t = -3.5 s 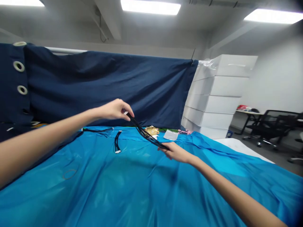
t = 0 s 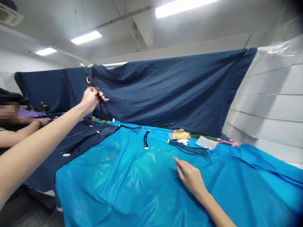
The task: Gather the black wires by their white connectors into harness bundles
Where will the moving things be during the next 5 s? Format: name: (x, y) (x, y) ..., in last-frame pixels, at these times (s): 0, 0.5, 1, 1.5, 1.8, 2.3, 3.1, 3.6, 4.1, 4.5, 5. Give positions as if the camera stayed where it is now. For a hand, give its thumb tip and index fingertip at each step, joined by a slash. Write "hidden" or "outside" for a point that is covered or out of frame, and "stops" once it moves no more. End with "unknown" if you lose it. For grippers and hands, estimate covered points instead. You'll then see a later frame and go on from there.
black wire harness with two white connectors: (99, 98) (163, 174) (162, 173) (166, 177) (174, 182) (172, 185) (168, 183) (172, 169) (169, 166) (165, 160) (171, 159)
left hand: (98, 91)/(101, 90) (180, 153)/(181, 158) (171, 152)/(172, 155) (171, 153)/(174, 160) (178, 157)/(181, 166) (177, 160)/(178, 162) (171, 154)/(169, 155) (170, 152)/(170, 148) (170, 154)/(167, 142) (164, 146)/(164, 146) (168, 150)/(165, 142)
right hand: (178, 166)/(173, 158) (188, 152)/(173, 154) (179, 157)/(170, 156) (176, 148)/(173, 153) (178, 151)/(180, 158) (179, 155)/(179, 162) (176, 159)/(174, 160) (180, 158)/(177, 161) (178, 158)/(176, 163) (195, 155)/(188, 145) (189, 155)/(185, 145)

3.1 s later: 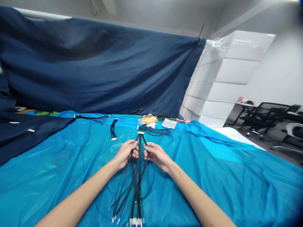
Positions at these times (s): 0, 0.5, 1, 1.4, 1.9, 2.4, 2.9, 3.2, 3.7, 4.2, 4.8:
black wire harness with two white connectors: (138, 170) (139, 157) (137, 155) (133, 150) (139, 146) (134, 146) (132, 145) (132, 146) (133, 147) (131, 146) (116, 138)
left hand: (139, 142)/(138, 144) (137, 140)/(137, 136) (138, 142)/(134, 130) (131, 135)/(131, 135) (135, 139)/(133, 131) (132, 136)/(132, 134) (132, 131)/(139, 134) (129, 130)/(142, 133) (135, 132)/(142, 134) (133, 133)/(129, 126) (108, 109)/(111, 108)
right hand: (144, 146)/(142, 148) (148, 145)/(145, 149) (146, 145)/(144, 151) (161, 139)/(155, 130) (156, 140)/(152, 130) (145, 146)/(138, 143) (147, 145)/(145, 140) (144, 149)/(140, 143) (146, 150)/(142, 144) (138, 158)/(139, 155) (137, 163)/(135, 154)

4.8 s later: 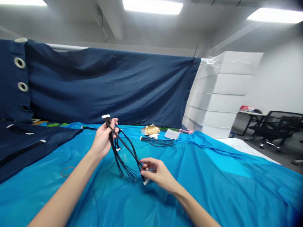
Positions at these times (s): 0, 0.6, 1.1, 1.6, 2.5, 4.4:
black wire harness with two white connectors: (122, 148) (115, 141) (129, 159) (142, 176) (145, 183) (149, 186)
left hand: (116, 121)/(118, 120) (103, 120)/(109, 118) (123, 143)/(126, 140) (137, 157)/(136, 156) (154, 158)/(156, 163) unknown
right hand: (141, 174)/(139, 165) (156, 154)/(158, 149) (184, 151)/(179, 143) (190, 151)/(180, 156) (157, 152)/(151, 155) (156, 151)/(152, 153)

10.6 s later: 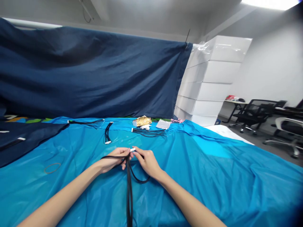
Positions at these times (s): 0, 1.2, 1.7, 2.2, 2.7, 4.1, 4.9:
black wire harness with two white connectors: (130, 173) (128, 169) (128, 164) stops
left hand: (132, 150)/(134, 158) (128, 153)/(128, 154) (125, 151)/(127, 151) (126, 151)/(127, 152) (127, 151)/(128, 152) (124, 150)/(126, 151) (124, 150)/(127, 150)
right hand: (134, 153)/(130, 149) (137, 136)/(136, 135) (138, 146)/(140, 139) (129, 158)/(127, 158) (130, 159)/(127, 159) (134, 150)/(133, 151) (134, 151)/(133, 152)

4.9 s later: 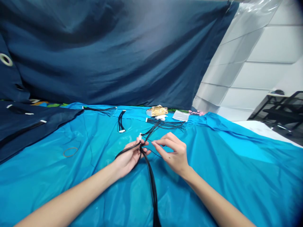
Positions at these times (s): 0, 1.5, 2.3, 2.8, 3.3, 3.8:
left hand: (140, 141)/(144, 142) (148, 145)/(149, 149) (144, 142)/(145, 144) stops
right hand: (154, 144)/(154, 145) (149, 145)/(145, 148) (154, 146)/(150, 142) (148, 156)/(143, 159) (157, 140)/(153, 139) (163, 137)/(161, 137)

